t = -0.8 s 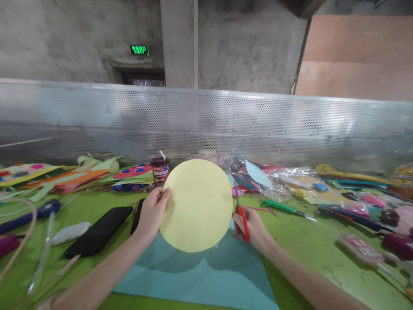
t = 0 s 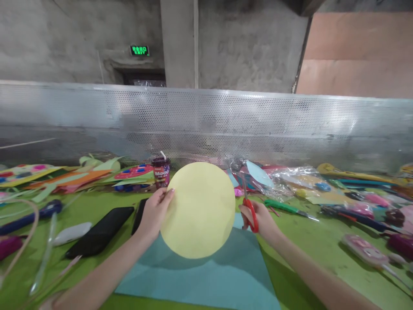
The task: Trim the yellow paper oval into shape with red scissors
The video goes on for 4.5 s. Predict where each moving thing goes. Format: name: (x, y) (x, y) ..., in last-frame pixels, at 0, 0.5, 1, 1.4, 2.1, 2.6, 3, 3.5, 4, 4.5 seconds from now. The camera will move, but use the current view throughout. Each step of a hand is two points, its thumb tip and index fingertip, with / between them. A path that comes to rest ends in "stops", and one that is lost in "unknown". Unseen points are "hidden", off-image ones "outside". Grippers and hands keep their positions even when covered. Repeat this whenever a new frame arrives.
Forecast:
yellow paper oval: (197, 210) (204, 259) (208, 210) (201, 197) stops
red-handled scissors: (248, 206) (246, 205) (256, 198) (247, 207) stops
left hand: (175, 192)/(177, 193) (196, 212)/(199, 214) (184, 199)/(186, 198) (178, 192)/(179, 191) stops
right hand: (239, 206)/(245, 215) (236, 209)/(241, 214) (245, 196)/(249, 201) (241, 210)/(246, 215) stops

